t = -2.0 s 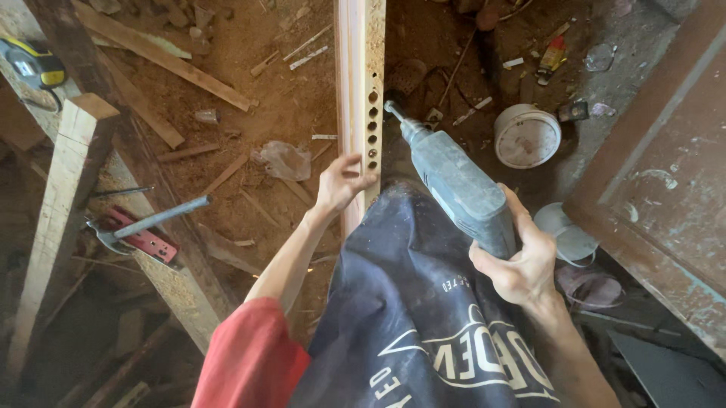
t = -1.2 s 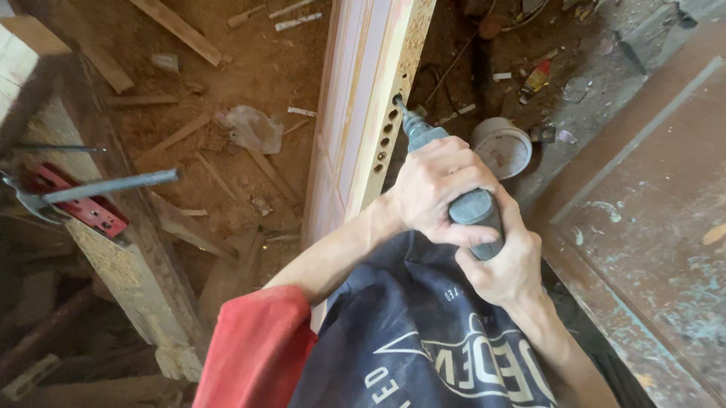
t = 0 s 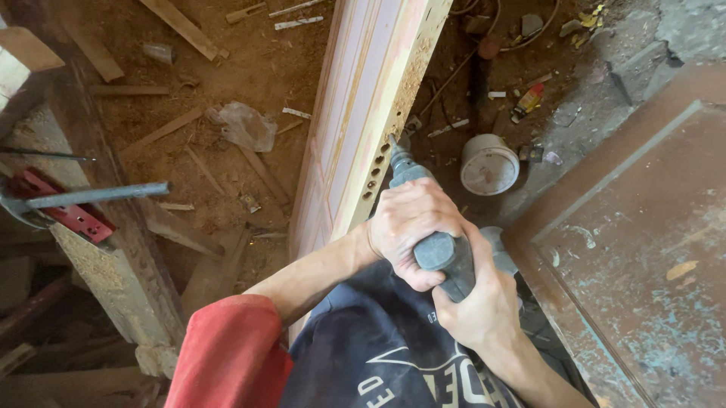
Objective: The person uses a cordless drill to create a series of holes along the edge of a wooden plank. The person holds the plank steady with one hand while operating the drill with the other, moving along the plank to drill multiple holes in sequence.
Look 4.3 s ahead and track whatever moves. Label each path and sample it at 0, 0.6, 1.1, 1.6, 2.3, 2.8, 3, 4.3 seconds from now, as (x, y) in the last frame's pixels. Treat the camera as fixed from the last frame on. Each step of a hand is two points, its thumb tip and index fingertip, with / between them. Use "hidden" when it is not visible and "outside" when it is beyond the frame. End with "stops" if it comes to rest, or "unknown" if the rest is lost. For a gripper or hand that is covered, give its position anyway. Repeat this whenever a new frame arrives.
gray electric drill: (433, 232) (430, 233) (426, 233) (426, 233) (437, 231) (431, 212) (425, 216) (426, 209)
left hand: (449, 276)/(456, 229) (442, 274)/(452, 229) (440, 276)/(448, 234) (440, 282)/(448, 240) (453, 270)/(455, 227) (444, 256)/(449, 211) (440, 260)/(447, 212) (440, 250)/(445, 208)
right hand: (435, 278)/(467, 218) (423, 277)/(459, 220) (426, 273)/(457, 219) (432, 272)/(462, 218) (442, 275)/(468, 217) (434, 261)/(463, 208) (425, 260)/(460, 210) (423, 247)/(458, 199)

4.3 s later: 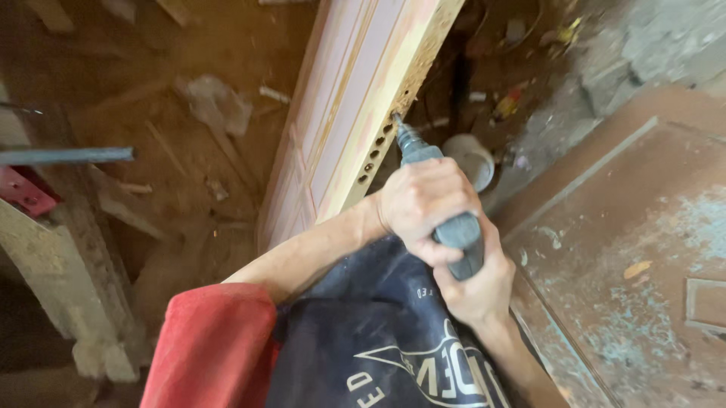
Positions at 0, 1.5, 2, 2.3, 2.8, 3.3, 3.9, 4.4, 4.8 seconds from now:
gray electric drill: (446, 209) (473, 291) (463, 294) (460, 291) (455, 282) (447, 285) (442, 287) (463, 317) (459, 391)
left hand: (465, 248)/(471, 206) (535, 311)/(513, 259) (516, 316)/(499, 262) (514, 311)/(496, 260) (520, 295)/(487, 247) (514, 294)/(481, 248) (516, 309)/(490, 264) (475, 321)/(482, 314) (471, 373)/(465, 360)
right hand: (438, 249)/(474, 201) (572, 323)/(616, 308) (596, 347)/(623, 358) (597, 350)/(630, 358) (658, 332)/(668, 330) (642, 299)/(641, 282) (614, 285)/(604, 266) (541, 312)/(530, 290) (573, 309)/(540, 287)

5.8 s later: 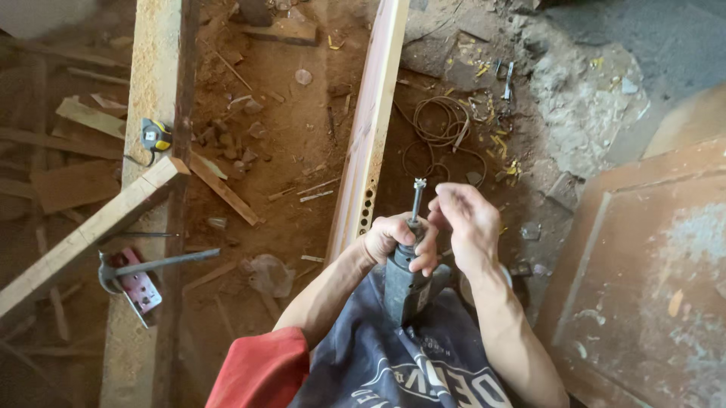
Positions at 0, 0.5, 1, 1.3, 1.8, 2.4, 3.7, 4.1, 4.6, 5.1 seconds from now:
gray electric drill: (405, 281) (422, 240) (421, 246) (415, 244) (413, 238) (390, 226) stops
left hand: (407, 238)/(418, 251) (396, 177)/(397, 190) (399, 196)/(399, 209) (395, 201)/(398, 212) (392, 199)/(396, 208) (403, 238)/(397, 212) (397, 225)/(394, 203) (396, 222)/(394, 201) (395, 227)/(394, 204) (394, 230)/(393, 210)
right hand: (446, 198)/(441, 195) (424, 294)/(449, 236) (428, 291)/(438, 240) (418, 277)/(429, 236) (409, 268)/(424, 230) (397, 261)/(414, 225) (410, 259)/(420, 227) stops

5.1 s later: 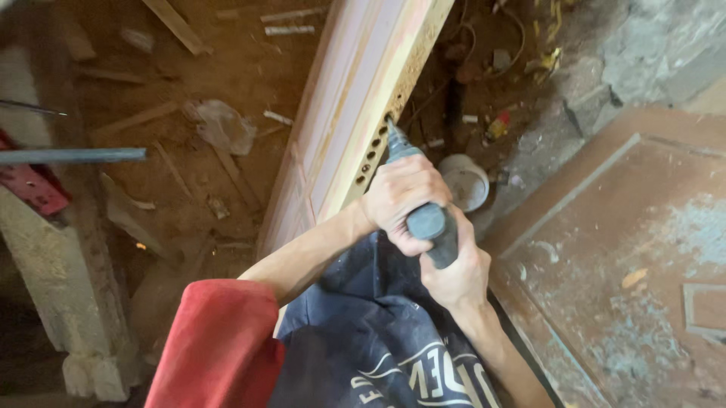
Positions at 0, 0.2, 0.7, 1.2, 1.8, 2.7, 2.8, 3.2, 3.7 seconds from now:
left hand: (436, 245)/(440, 206) (443, 252)/(446, 208) (442, 238)/(447, 193) (444, 222)/(450, 175) (437, 239)/(442, 197) (436, 249)/(433, 207) (433, 249)/(433, 206) (430, 239)/(433, 193) (432, 232)/(434, 185)

